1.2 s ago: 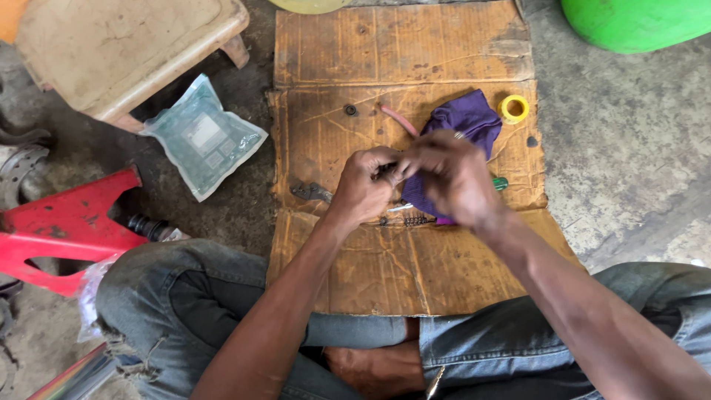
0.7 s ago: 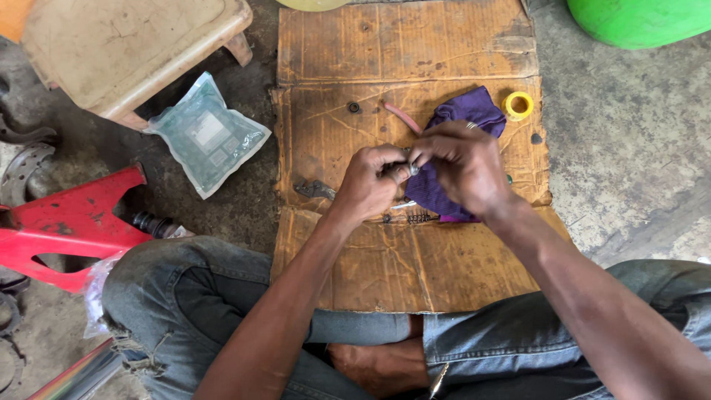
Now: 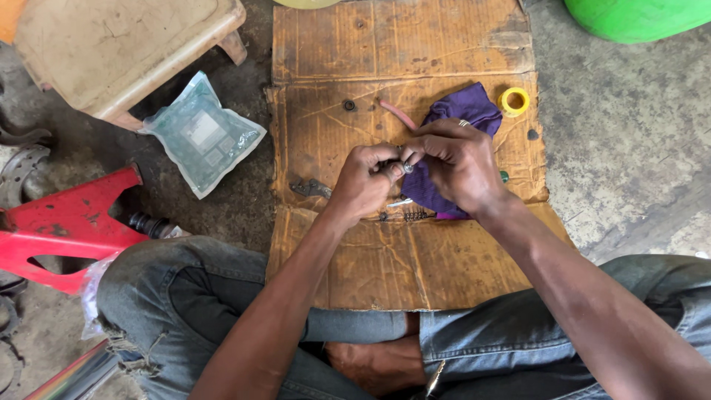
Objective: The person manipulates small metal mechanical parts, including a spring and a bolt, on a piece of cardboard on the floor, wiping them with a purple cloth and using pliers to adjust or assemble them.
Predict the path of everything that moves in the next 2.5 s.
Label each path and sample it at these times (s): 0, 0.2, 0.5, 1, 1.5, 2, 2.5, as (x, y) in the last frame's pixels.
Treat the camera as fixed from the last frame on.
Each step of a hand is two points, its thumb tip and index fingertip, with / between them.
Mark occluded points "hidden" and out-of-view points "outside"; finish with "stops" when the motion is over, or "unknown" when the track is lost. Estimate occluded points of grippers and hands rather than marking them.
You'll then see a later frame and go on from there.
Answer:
brown sandpaper strip: (411, 159) (412, 158) (413, 157) (437, 136) (413, 178) (408, 162) (405, 164)
left hand: (401, 168)/(405, 173) (406, 168)/(404, 175) (401, 170)/(405, 174) (400, 164)/(407, 155) (403, 160)/(407, 154) (400, 169)/(407, 171) (395, 172)/(401, 175)
right hand: (433, 153)/(404, 146) (426, 161)/(398, 157) (439, 152)/(404, 154) (434, 129)/(427, 121) (409, 145)/(408, 142) (423, 156)/(401, 147) (432, 165)/(392, 154)

